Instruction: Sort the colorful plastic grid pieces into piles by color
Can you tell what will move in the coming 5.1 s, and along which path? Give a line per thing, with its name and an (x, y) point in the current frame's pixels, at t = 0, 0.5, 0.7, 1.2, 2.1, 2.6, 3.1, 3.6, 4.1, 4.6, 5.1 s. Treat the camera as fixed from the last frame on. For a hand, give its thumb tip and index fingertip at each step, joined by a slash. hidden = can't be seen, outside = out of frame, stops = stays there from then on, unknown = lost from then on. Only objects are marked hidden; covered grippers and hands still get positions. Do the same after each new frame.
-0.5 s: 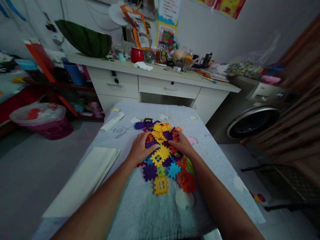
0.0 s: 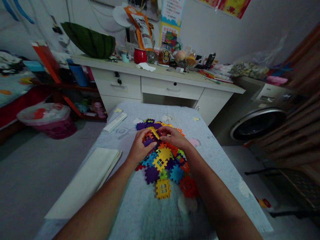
pile of colorful plastic grid pieces: (162, 152) (162, 152) (162, 152) (162, 152) (162, 152) (160, 148) (163, 146) (163, 147) (162, 150) (160, 149) (158, 143)
left hand: (155, 142)/(151, 131) (149, 137)/(144, 128) (154, 142)/(148, 129) (159, 144)/(156, 131) (145, 142)/(138, 134) (160, 148)/(159, 142) (167, 158)/(173, 155) (156, 148)/(153, 148) (162, 149)/(161, 140) (147, 138)/(147, 134) (146, 141)/(146, 135)
right hand: (160, 139)/(159, 132) (162, 126)/(167, 122) (159, 128)/(162, 124) (165, 137)/(160, 128) (182, 178)/(182, 148) (178, 152)/(176, 140) (179, 142)/(176, 141) (186, 143)/(186, 143) (167, 144)/(171, 135) (164, 160)/(166, 139) (158, 172)/(155, 150)

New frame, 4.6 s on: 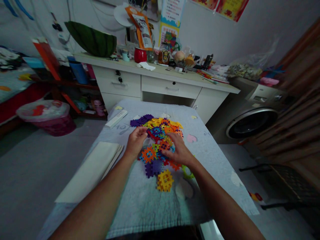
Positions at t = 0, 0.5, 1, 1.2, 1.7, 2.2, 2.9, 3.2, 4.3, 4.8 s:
pile of colorful plastic grid pieces: (159, 143) (158, 138) (158, 134) (158, 134) (157, 135) (158, 134) (156, 134) (157, 133) (156, 134) (159, 138)
left hand: (147, 133)/(147, 130) (146, 135)/(146, 131) (148, 138)/(148, 133) (149, 139)/(148, 133) (150, 137)/(147, 130) (146, 136)/(144, 129) (145, 136)/(145, 131) (145, 134)/(146, 131) (146, 124)/(144, 118) (162, 136)/(164, 125)
right hand: (163, 153)/(165, 134) (157, 164)/(154, 144) (168, 133)/(174, 120) (171, 127)/(178, 121) (159, 133)/(156, 124) (182, 179)/(181, 149) (167, 137)/(168, 125) (167, 137)/(168, 127) (171, 134)/(172, 131) (179, 132)/(179, 129)

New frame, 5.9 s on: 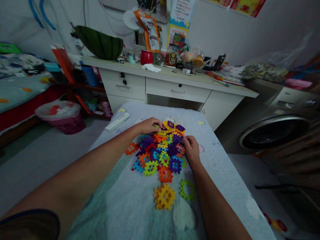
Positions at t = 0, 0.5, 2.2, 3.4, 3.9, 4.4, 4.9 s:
left hand: (160, 130)/(161, 129) (168, 124)/(171, 126) (157, 180)/(154, 147) (148, 162)/(146, 142) (150, 178)/(151, 151) (154, 175)/(153, 148) (165, 215)/(173, 177)

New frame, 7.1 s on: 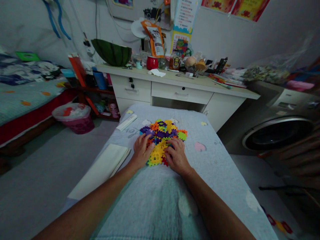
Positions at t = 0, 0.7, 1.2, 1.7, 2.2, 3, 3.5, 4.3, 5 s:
pile of colorful plastic grid pieces: (161, 141) (162, 148) stops
yellow grid piece: hidden hidden hidden (170, 130) (170, 133) (185, 124) (196, 120) stops
left hand: (152, 143)/(151, 136) (152, 126)/(149, 126) (152, 125)/(151, 126) stops
right hand: (167, 153)/(164, 152) (182, 142)/(185, 136) (183, 126)/(182, 126) (170, 129)/(169, 125) (175, 123)/(173, 125) (188, 124)/(190, 124) (198, 123)/(200, 123) (193, 125)/(194, 123) (171, 128)/(169, 126)

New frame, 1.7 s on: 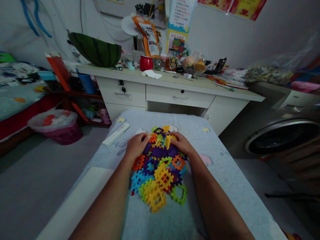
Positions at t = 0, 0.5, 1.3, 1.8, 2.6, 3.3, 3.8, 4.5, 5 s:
yellow grid piece: (169, 141) (170, 147) (187, 134) (198, 128) stops
yellow grid piece: (166, 129) (166, 129) (166, 129) (166, 129) (166, 129) (168, 134) (194, 123) (197, 127) (198, 127)
right hand: (169, 140)/(167, 136) (175, 135)/(173, 136) (190, 133)/(192, 133) (200, 131)/(203, 130) (194, 133)/(195, 130) (171, 138)/(167, 136) (196, 128)/(193, 126) (194, 129)/(193, 125) (166, 153)/(160, 143)

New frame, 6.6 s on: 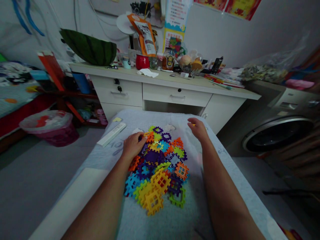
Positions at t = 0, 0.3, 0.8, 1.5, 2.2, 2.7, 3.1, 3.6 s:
purple open-frame grid piece: (166, 136) (166, 137) (173, 126) stops
purple open-frame grid piece: (158, 130) (158, 130) (158, 130) (158, 130) (162, 130) (179, 124) (176, 125) (176, 125)
right hand: (189, 124)/(187, 121) (170, 139)/(164, 137) (176, 130)/(173, 128) (172, 129)/(170, 127) (166, 133)/(163, 132) (181, 127)/(179, 126) (176, 127)/(174, 126) (168, 142)/(164, 141)

